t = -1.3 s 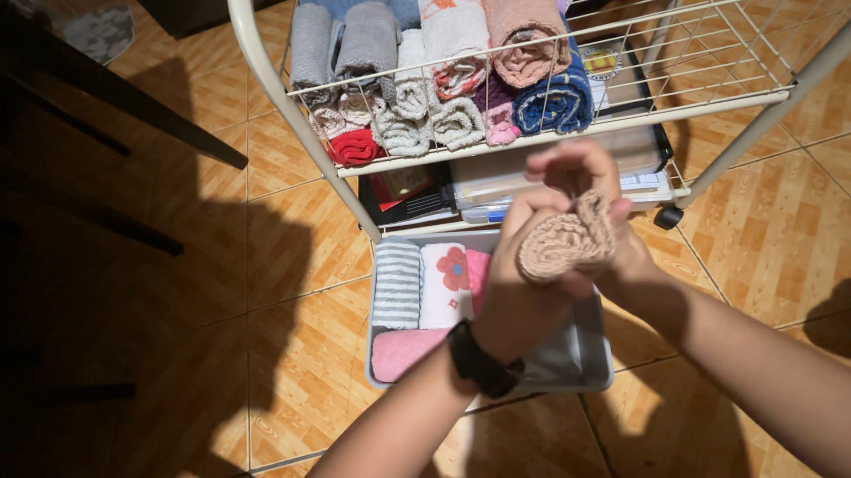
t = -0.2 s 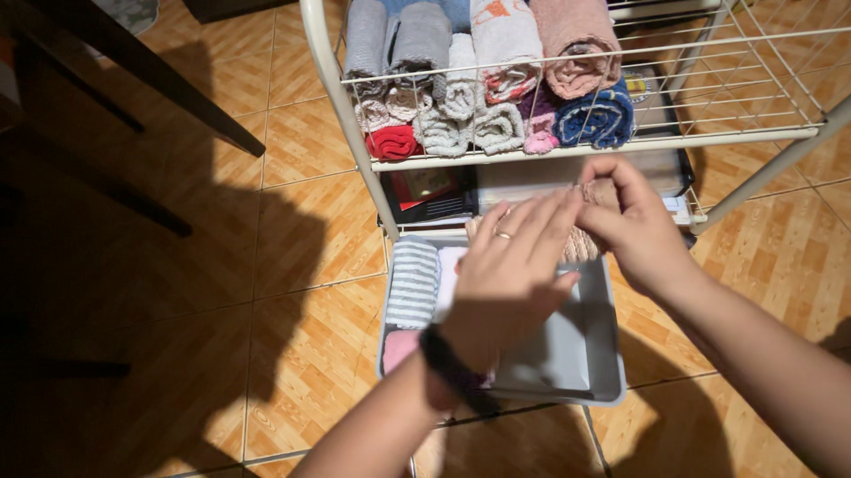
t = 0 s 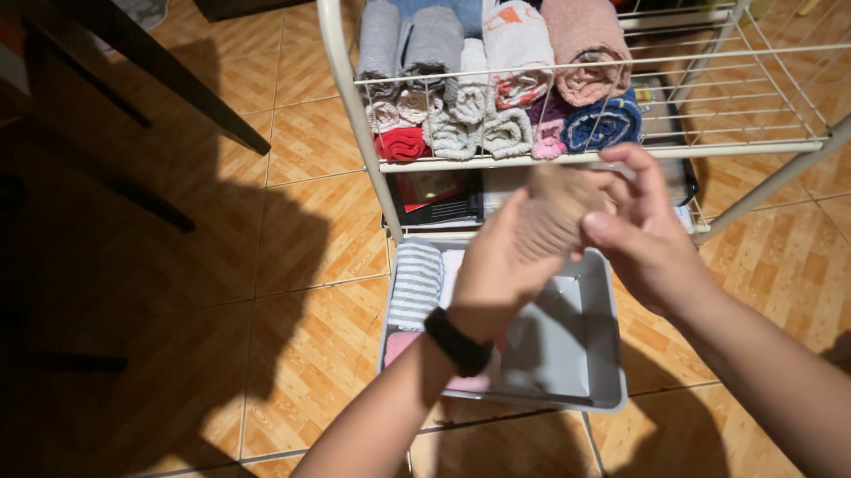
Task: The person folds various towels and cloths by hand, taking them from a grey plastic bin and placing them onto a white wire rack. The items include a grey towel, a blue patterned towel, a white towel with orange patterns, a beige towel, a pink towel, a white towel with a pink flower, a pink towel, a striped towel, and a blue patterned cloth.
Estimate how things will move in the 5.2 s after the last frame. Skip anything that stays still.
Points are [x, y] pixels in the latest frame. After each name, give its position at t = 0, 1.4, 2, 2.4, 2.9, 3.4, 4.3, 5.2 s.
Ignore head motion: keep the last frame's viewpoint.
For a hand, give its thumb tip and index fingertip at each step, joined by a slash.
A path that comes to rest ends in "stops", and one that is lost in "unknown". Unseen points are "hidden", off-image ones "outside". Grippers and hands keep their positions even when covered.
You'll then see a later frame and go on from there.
beige knitted towel: [556, 215] [484, 47] stops
light pink towel: [403, 349] [403, 349] [403, 349] [465, 353] [499, 311] [564, 265] [592, 242] [607, 262]
left hand: [563, 256]/[549, 194] [451, 189]/[460, 177] [469, 283]/[461, 270] [453, 358]/[458, 328] [497, 310]/[501, 286] [511, 282]/[500, 228] [532, 242]/[542, 212] [492, 222]/[516, 222]
right hand: [588, 224]/[597, 170] [502, 2]/[524, 9] [524, 336]/[505, 322] [465, 363]/[466, 335] [512, 306]/[504, 285] [549, 262]/[526, 245] [615, 178]/[588, 178] [536, 230]/[621, 126]

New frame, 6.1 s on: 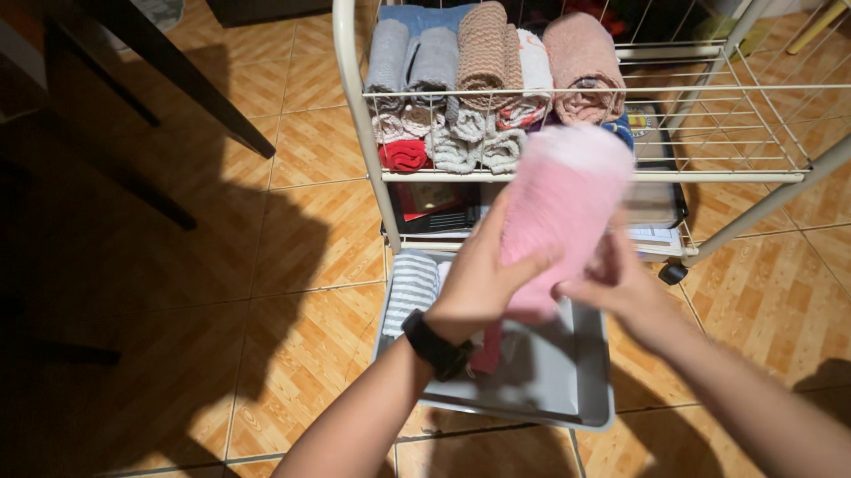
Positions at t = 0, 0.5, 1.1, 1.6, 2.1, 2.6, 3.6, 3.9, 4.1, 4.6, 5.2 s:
light pink towel: [561, 215] [590, 236] outside [584, 9] hidden hidden hidden hidden hidden hidden hidden
white towel with pink flower: [445, 272] [445, 272] [445, 272] [445, 272] [445, 272] [445, 272] [494, 281] [528, 276] [563, 280] [582, 276] [583, 293]
left hand: [551, 257]/[522, 189] [553, 276]/[548, 185] [476, 188]/[474, 171] [469, 199]/[473, 189] [469, 197]/[479, 190] [474, 223]/[485, 216] [484, 300]/[473, 270] [531, 310]/[503, 263] [565, 324]/[550, 273] [566, 302]/[571, 268] [541, 265]/[561, 262]
right hand: [564, 287]/[589, 198] [632, 266]/[620, 178] outside [631, 2]/outside unknown

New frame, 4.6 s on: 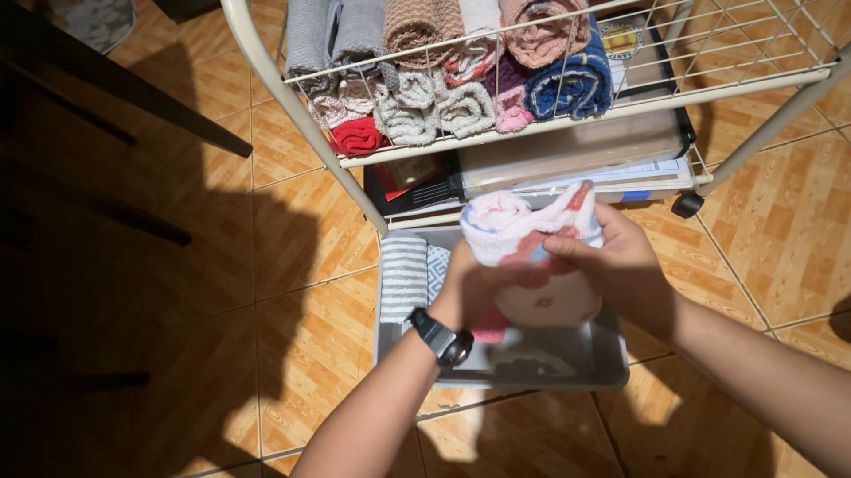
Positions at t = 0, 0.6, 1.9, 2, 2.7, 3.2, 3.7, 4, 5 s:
white towel with pink flower: [535, 255] [550, 267] [525, 243] [501, 224] [456, 208] [287, 11] outside outside outside
left hand: [538, 276]/[542, 237] [517, 235]/[541, 227] [506, 236]/[489, 192] [478, 217]/[486, 178] [510, 228]/[482, 179] [387, 151]/[346, 92] [397, 120]/[335, 65] [394, 114]/[337, 68] [392, 121]/[330, 62]
right hand: [553, 240]/[547, 220] [575, 221]/[551, 214] [551, 248]/[560, 193] [521, 293]/[533, 212] [516, 255]/[520, 168] [400, 76]/outside outside outside outside

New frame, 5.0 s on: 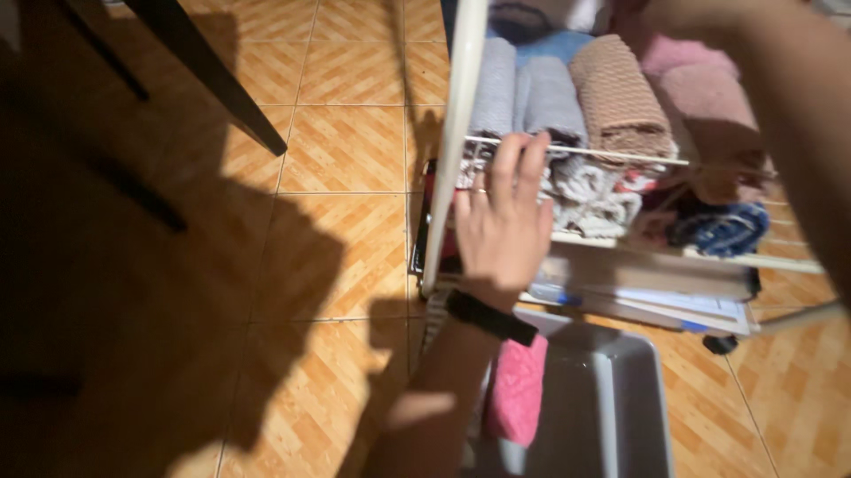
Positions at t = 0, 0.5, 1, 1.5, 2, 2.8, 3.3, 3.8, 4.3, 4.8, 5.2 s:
bright pink fluffy towel: [517, 388] [517, 388] [522, 388] [532, 393] [679, 389] [748, 425] [781, 416] [834, 420] [835, 450] outside [675, 366]
left hand: [547, 205]/[538, 135] [590, 248]/[561, 172] [518, 377]/[516, 356] [531, 397]/[524, 377] [702, 459]/[676, 351] [699, 459]/[699, 363] [691, 352]/[648, 305] [825, 461]/[723, 306] outside/[774, 358] outside/[801, 387] [707, 400]/[676, 326]
right hand: [628, 53]/[622, 32] [673, 292]/[655, 269] [581, 394]/[564, 376] [597, 419]/[573, 389] [685, 331]/[639, 299] [743, 327]/[739, 301] [795, 353]/[775, 324] [833, 372]/[769, 312] outside/[759, 332] outside [677, 345]/[608, 329]

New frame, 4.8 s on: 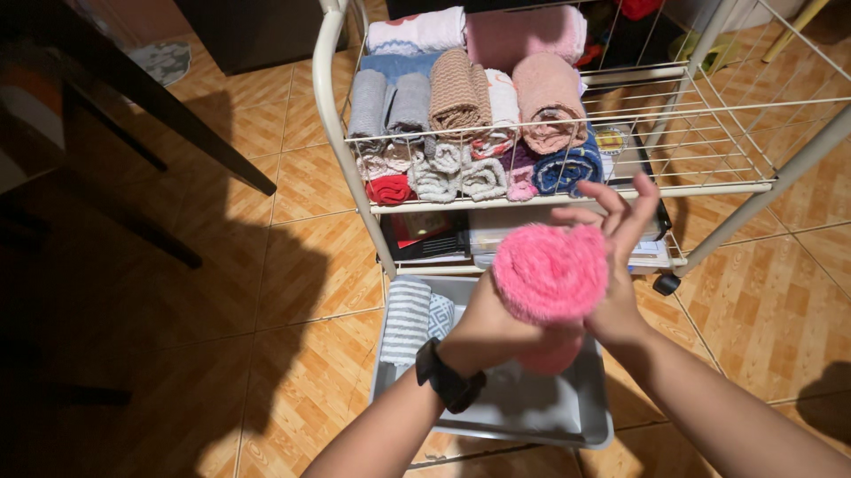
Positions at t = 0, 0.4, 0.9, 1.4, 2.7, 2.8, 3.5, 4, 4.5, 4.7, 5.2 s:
bright pink fluffy towel: [549, 285] [491, 259] [556, 281] [569, 279] [628, 95] [614, 135] [625, 143] stops
grey and white striped towel: [406, 320] [406, 320] [406, 320] [406, 320] [406, 320] [406, 320] [406, 320] [406, 320] [407, 308] [426, 311] [538, 310]
left hand: [571, 328]/[564, 251] [517, 277]/[504, 236] [492, 272]/[506, 222] [531, 289]/[538, 274] [498, 213]/[525, 213] [493, 216]/[519, 216] [478, 225]/[499, 226] [401, 263]/[408, 263] [418, 330]/[387, 293] [430, 316]/[414, 287] [531, 333]/[524, 271]
right hand: [596, 247]/[632, 175] [545, 260]/[505, 263] [589, 254]/[582, 224] [616, 212]/[592, 198] [629, 89]/[646, 60] [619, 120]/[624, 112] [608, 107]/[617, 110] [500, 290]/[481, 261] [508, 371]/[493, 348] [513, 366]/[497, 338] [537, 304]/[526, 256]

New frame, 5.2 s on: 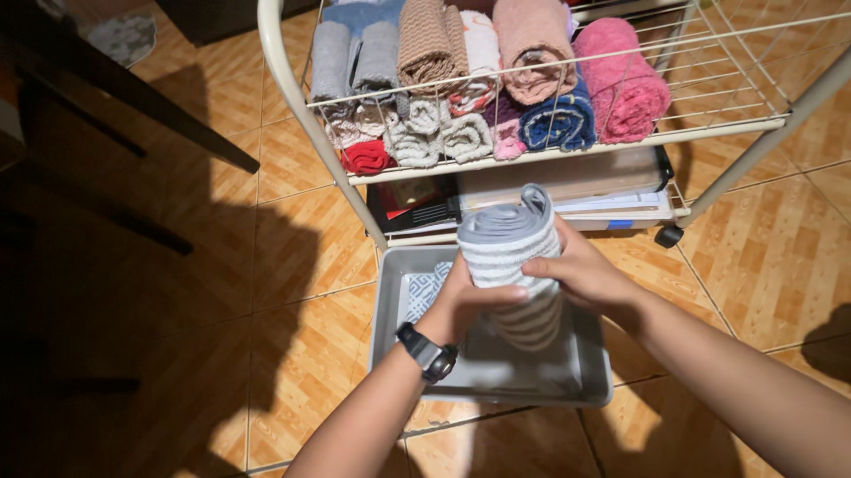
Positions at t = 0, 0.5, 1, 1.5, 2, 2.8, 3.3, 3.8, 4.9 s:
grey and white striped towel: [513, 266] [508, 256] [522, 255] [523, 254] [526, 266] [502, 233] [520, 187] outside hidden
left hand: [518, 291]/[510, 228] [491, 268]/[507, 222] [457, 201]/[521, 193] [474, 219]/[507, 201] [472, 225]/[507, 215] [482, 187]/[473, 175] [493, 176]/[467, 146] [458, 198]/[444, 179] [433, 227]/[425, 219]
right hand: [525, 261]/[514, 213] [535, 217]/[529, 197] [539, 223]/[536, 193] [522, 226]/[568, 165] [535, 250]/[530, 229] [528, 229]/[511, 208] [562, 226]/[556, 177] outside unknown

